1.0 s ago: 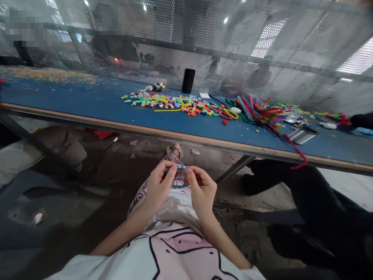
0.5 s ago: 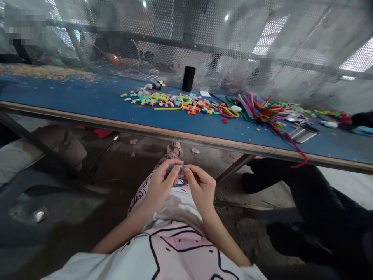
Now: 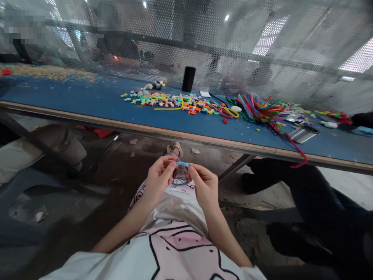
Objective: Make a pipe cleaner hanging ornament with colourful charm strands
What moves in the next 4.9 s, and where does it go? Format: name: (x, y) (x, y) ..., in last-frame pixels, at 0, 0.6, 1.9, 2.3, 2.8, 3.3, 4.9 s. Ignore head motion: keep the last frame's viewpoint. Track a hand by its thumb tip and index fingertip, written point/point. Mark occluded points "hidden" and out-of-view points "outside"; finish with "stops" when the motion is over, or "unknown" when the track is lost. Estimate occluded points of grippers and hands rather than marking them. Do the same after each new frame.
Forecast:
light blue pipe cleaner ring: (181, 173) (183, 170) (183, 175) (184, 178) (184, 176) (182, 176) (177, 111)
left hand: (176, 162)/(176, 161) (179, 168)/(179, 167) (180, 173)/(182, 172) (182, 174)/(182, 174) (182, 172)/(182, 170) (184, 172)/(182, 171) (185, 121)/(189, 121)
right hand: (189, 168)/(185, 165) (187, 168)/(184, 169) (190, 175)/(187, 175) (189, 176)/(185, 175) (188, 173)/(186, 169) (187, 172)/(184, 172) (248, 115)/(245, 115)

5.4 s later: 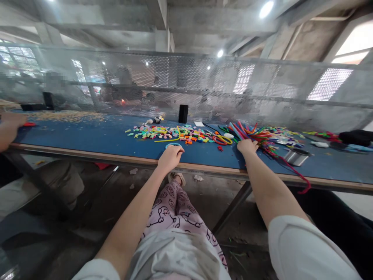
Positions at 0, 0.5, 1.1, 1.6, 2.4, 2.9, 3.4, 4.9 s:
light blue pipe cleaner: hidden hidden hidden (244, 126) (183, 94) (137, 109) (171, 153) (181, 231)
light blue pipe cleaner: hidden hidden hidden hidden (185, 99) (205, 111) (215, 138) (211, 144)
left hand: (181, 152)/(184, 153) (181, 152)/(183, 153) (181, 152)/(184, 153) (181, 152)/(183, 153) (191, 125)/(194, 128) (168, 126)/(168, 127) (181, 159)/(176, 159) (181, 206)/(184, 201)
right hand: (240, 142)/(242, 142) (243, 139)/(242, 138) (249, 133)/(246, 134) (244, 133)/(243, 133) (198, 143)/(191, 141) (210, 138)/(206, 129) (193, 164)/(190, 150) (187, 209)/(186, 204)

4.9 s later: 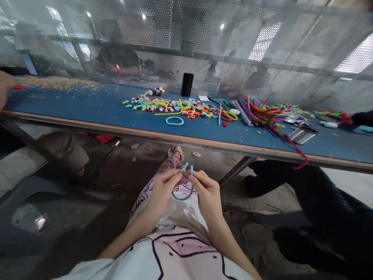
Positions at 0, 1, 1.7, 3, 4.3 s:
light blue pipe cleaner: (182, 194) (176, 196) (181, 199) (185, 178) (197, 174)
left hand: (183, 174)/(185, 171) (183, 176)/(184, 179) (186, 178)/(183, 186) (187, 180)/(187, 185) (183, 184)/(184, 177)
right hand: (188, 178)/(187, 173) (183, 181)/(181, 173) (185, 176)/(186, 178) (191, 172)/(192, 174) (212, 169)/(212, 170)

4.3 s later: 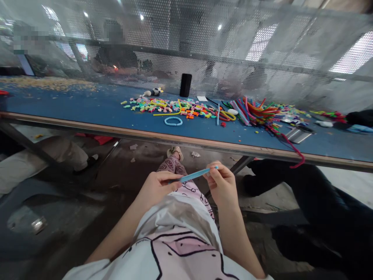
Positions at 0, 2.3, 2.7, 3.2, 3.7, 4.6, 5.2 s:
light blue pipe cleaner: (196, 174) (162, 181) (161, 181) (157, 176) (168, 154) (170, 155) (171, 155)
red and yellow scissors: (226, 116) (223, 107) (227, 109) (243, 111) (205, 188) (200, 196) (197, 194)
left hand: (182, 184)/(184, 178) (171, 163)/(169, 166) (170, 161)/(168, 165) (167, 157)/(165, 158) (171, 153)/(169, 154) (170, 157)/(169, 158) (170, 159)/(170, 160)
right hand: (211, 168)/(211, 170) (226, 109)/(225, 109) (233, 109)/(233, 108) (230, 103)/(233, 109) (227, 176)/(202, 200) (214, 187)/(194, 213) (202, 186)/(196, 211)

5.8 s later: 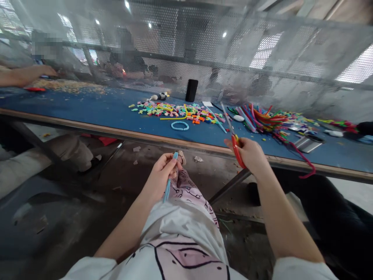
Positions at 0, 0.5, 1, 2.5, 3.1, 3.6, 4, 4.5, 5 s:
light blue pipe cleaner ring: (180, 125) (180, 125) (180, 125) (204, 172) (197, 176) (197, 180) (199, 189) (198, 185) (190, 179)
light blue pipe cleaner: (170, 180) (174, 182) (218, 141) (210, 167) (203, 170) (204, 177) (204, 181) (196, 187) (190, 192)
left hand: (180, 159)/(177, 161) (186, 161)/(182, 163) (174, 123)/(172, 124) (202, 167)/(204, 164) (200, 172)/(201, 169) (199, 178)/(201, 178) (203, 182)/(200, 182) (199, 177)/(196, 176) (197, 170)/(192, 170)
right hand: (224, 144)/(232, 151) (197, 144)/(197, 145) (243, 140)/(236, 143) (220, 174)/(212, 166) (212, 174)/(202, 171) (208, 177)/(207, 184) (207, 180)/(207, 185) (193, 184)/(192, 185) (196, 178)/(190, 177)

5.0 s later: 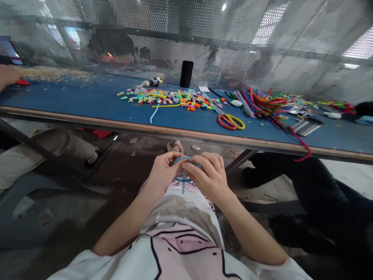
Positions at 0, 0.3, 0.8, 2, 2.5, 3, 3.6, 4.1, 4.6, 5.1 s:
light blue pipe cleaner ring: (184, 169) (184, 172) (190, 178) (184, 169) (185, 172) (190, 177) (185, 169) (178, 166) (177, 170) (181, 174)
light blue pipe cleaner: (184, 182) (189, 163) (210, 149) (189, 161) (191, 165) (205, 146) (177, 151) (184, 157) (208, 174) (197, 151)
left hand: (190, 159)/(186, 159) (190, 163)/(189, 162) (193, 173)/(196, 173) (187, 162)/(185, 160) (188, 165)/(189, 164) (188, 169)/(195, 171) (184, 166)/(187, 167) (181, 158)/(177, 156) (183, 164)/(177, 158) (186, 171)/(181, 161)
right hand: (189, 168)/(183, 166) (192, 171)/(184, 169) (196, 158)/(195, 167) (189, 168)/(183, 164) (198, 169)/(189, 166) (192, 157)/(190, 161) (187, 156)/(184, 162) (185, 165)/(179, 160) (188, 166)/(180, 164) (184, 162)/(184, 161)

